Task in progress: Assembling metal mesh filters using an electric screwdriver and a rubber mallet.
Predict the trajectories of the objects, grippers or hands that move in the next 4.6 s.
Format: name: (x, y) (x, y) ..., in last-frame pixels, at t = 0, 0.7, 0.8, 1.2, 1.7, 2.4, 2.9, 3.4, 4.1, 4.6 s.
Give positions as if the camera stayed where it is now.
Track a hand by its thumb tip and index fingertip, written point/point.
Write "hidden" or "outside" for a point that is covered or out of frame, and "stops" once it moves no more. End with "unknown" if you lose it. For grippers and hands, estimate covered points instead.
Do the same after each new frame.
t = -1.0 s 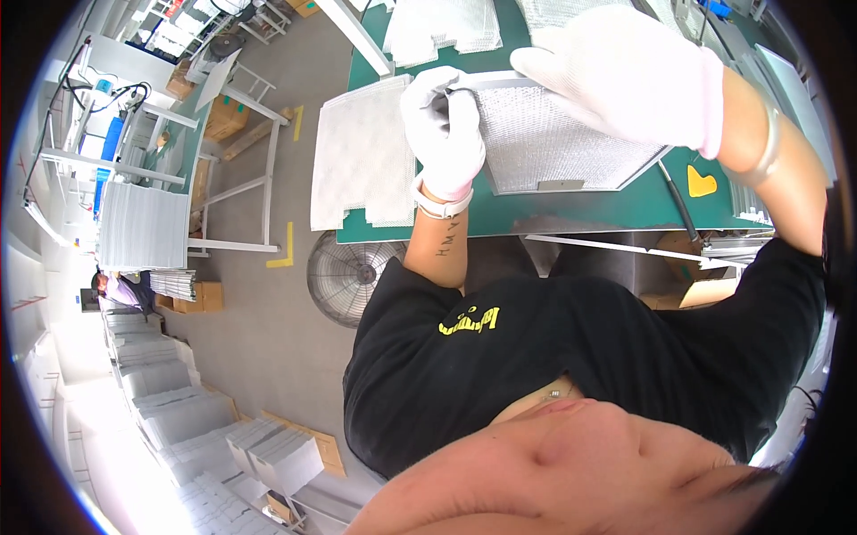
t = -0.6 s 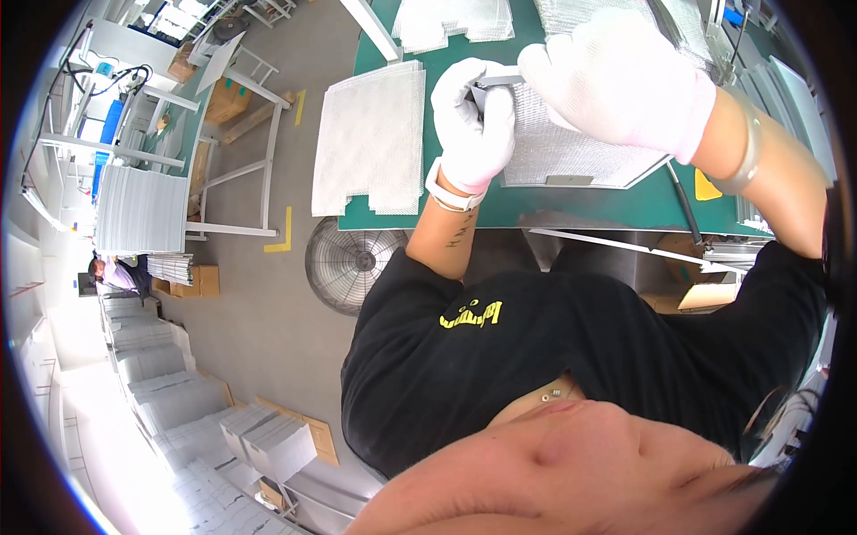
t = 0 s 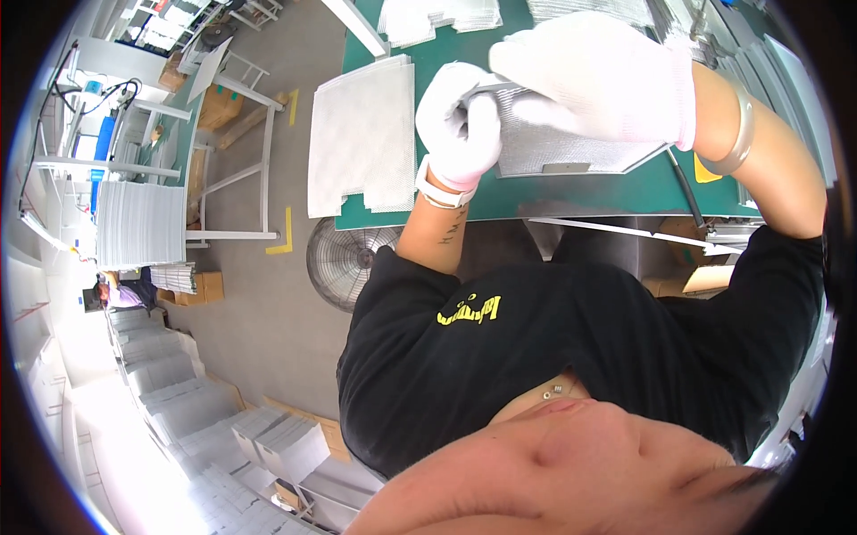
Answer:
framed metal mesh filter: (565, 142) (534, 94) (533, 94) (538, 96) (535, 97) (534, 95) (528, 103) (529, 97) (528, 105) (539, 84)
rubber mallet with yellow-green tip: (682, 181) (680, 157) (702, 157) (728, 159) (769, 147) (666, 164) (749, 145) (762, 135) (698, 165) (698, 165)
left hand: (483, 96)/(474, 74) (629, 125)/(669, 119) (636, 134)/(668, 112) (653, 132)/(640, 83) (643, 117)/(643, 77) (632, 111)/(639, 82) (647, 119)/(627, 113) (654, 117)/(634, 104) (645, 139)/(630, 141) (636, 84)/(646, 64)
right hand: (527, 82)/(524, 64) (691, 184)/(693, 174) (714, 192)/(718, 162) (751, 207)/(754, 161) (758, 204)/(772, 153) (653, 203)/(671, 163) (758, 192)/(756, 145) (761, 188)/(770, 133) unknown

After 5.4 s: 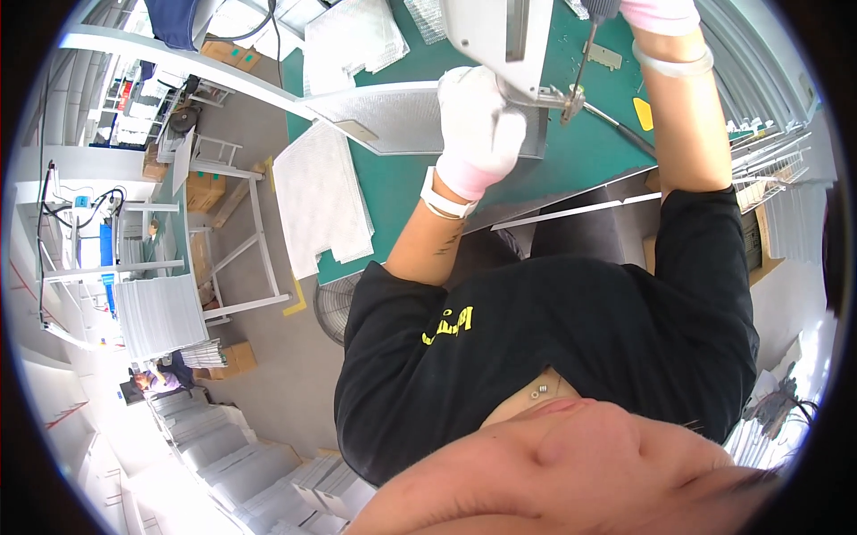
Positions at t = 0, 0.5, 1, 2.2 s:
electric screwdriver with screw feeder: (562, 29) hidden hidden outside
left hand: (522, 101)/(520, 79) (552, 93)/(536, 91) (550, 94)/(546, 75) (548, 102)/(536, 92)

